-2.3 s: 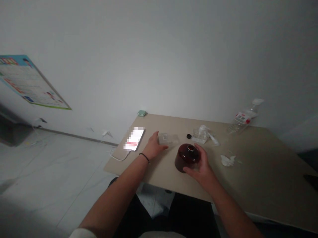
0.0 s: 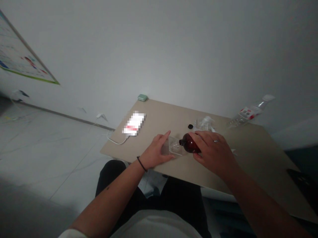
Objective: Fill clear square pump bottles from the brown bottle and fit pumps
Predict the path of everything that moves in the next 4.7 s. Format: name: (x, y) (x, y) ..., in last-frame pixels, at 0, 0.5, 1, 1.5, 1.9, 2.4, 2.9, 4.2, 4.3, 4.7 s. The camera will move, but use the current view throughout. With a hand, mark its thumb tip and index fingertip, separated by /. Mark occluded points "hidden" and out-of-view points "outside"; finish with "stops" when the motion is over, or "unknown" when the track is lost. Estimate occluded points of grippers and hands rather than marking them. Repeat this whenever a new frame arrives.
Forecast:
right hand: (197, 148)/(188, 134) (197, 148)/(189, 133) (198, 147)/(188, 134) (198, 146)/(189, 133) (198, 146)/(189, 133) (198, 146)/(188, 133) (197, 145)/(188, 133) (197, 143)/(188, 134) stops

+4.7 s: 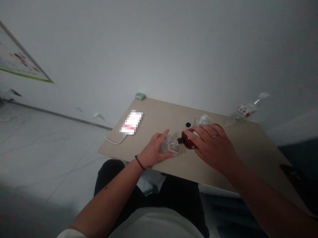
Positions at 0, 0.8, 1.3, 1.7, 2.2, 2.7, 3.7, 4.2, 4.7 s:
brown bottle: (191, 139) (191, 139) (191, 139) (191, 139) (191, 139) (191, 139) (174, 119) (170, 119) (170, 119)
crumpled white tissue: hidden hidden hidden hidden hidden hidden (228, 150) (228, 150) (221, 150)
left hand: (173, 156)/(170, 129) (173, 156)/(170, 129) (173, 156)/(169, 129) (172, 156)/(169, 129) (173, 155)/(169, 129) (172, 155)/(169, 129) (171, 155)/(168, 133) (170, 155)/(166, 137) (170, 154)/(166, 137)
right hand: (194, 139)/(185, 132) (194, 140)/(185, 132) (194, 139)/(185, 132) (194, 139)/(185, 132) (195, 139)/(185, 132) (195, 140)/(185, 132) (170, 121)/(178, 108) (186, 125)/(194, 109) (214, 147)/(212, 147)

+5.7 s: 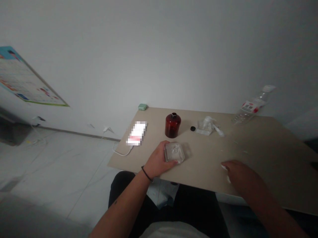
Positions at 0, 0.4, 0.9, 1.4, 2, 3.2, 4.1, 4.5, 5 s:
crumpled white tissue: (214, 157) (206, 160) (179, 151) (179, 151) (179, 151) (219, 155) stops
white pump head: (219, 131) (219, 131) (219, 131) (219, 131) (219, 131) (219, 131) (217, 127) (220, 132) (229, 125)
left hand: (177, 162)/(171, 145) (177, 162)/(171, 145) (177, 163)/(172, 145) (177, 161)/(176, 147) (177, 163)/(173, 147) (175, 162)/(167, 137) (176, 162)/(168, 139) stops

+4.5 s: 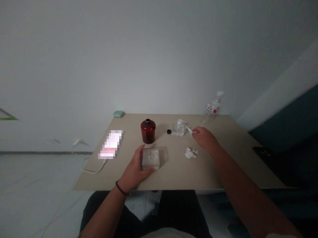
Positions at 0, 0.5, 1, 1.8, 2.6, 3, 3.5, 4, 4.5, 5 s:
white pump head: (191, 131) (197, 124) (161, 141) (146, 148) (150, 150) (151, 152) (153, 152) stops
left hand: (153, 167)/(144, 145) (153, 166)/(144, 146) (153, 167)/(144, 145) (153, 168)/(144, 144) (154, 168)/(145, 145) (154, 167)/(150, 147) (154, 167)/(151, 148) stops
right hand: (194, 132)/(193, 130) (197, 128)/(200, 128) (162, 144)/(158, 141) (146, 147)/(153, 151) unknown

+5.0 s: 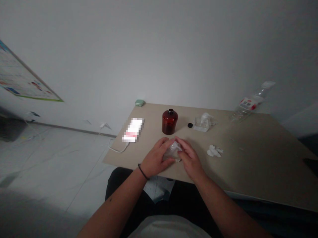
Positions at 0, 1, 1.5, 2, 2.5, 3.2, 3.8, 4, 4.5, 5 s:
brown bottle: (169, 122) (169, 122) (169, 122) (169, 122) (169, 122) (169, 122) (169, 122) (169, 122) (170, 124) (184, 142)
clear square bottle: (172, 152) (172, 152) (172, 153) (174, 153) (191, 126) (183, 122) stops
crumpled white tissue: (215, 151) (215, 151) (215, 151) (215, 151) (215, 151) (215, 151) (215, 151) (216, 153) (219, 157) (198, 131)
white pump head: (175, 145) (175, 146) (175, 147) (176, 146) (196, 115) (184, 112) stops
left hand: (175, 160)/(175, 140) (176, 161)/(176, 140) (177, 161)/(176, 141) (175, 162)/(172, 138) (174, 160)/(166, 135) (172, 158)/(167, 136) (172, 139)/(158, 123) (175, 132)/(159, 115) (176, 131)/(166, 118) (185, 156)/(185, 132)
right hand: (179, 151)/(175, 142) (172, 149)/(172, 144) (172, 149)/(172, 146) (173, 148)/(174, 144) (191, 118)/(194, 119) (182, 115)/(183, 114) (216, 148)/(215, 141) (209, 153)/(206, 145) (215, 155)/(209, 154) (197, 131)/(192, 130)

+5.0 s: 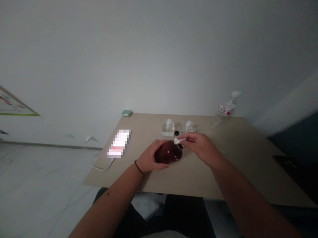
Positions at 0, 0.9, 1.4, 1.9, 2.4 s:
brown bottle: (168, 152) (161, 149) (158, 142) (162, 143) (164, 144)
crumpled white tissue: (178, 141) (194, 144) (194, 156) stops
left hand: (170, 167)/(169, 141) (163, 159)/(163, 135) (162, 151)/(155, 132) (163, 153)/(157, 134) (167, 155)/(160, 136)
right hand: (179, 141)/(175, 139) (193, 144)/(190, 146) (204, 140)/(201, 138) (199, 135)/(195, 127) (189, 141)/(183, 140)

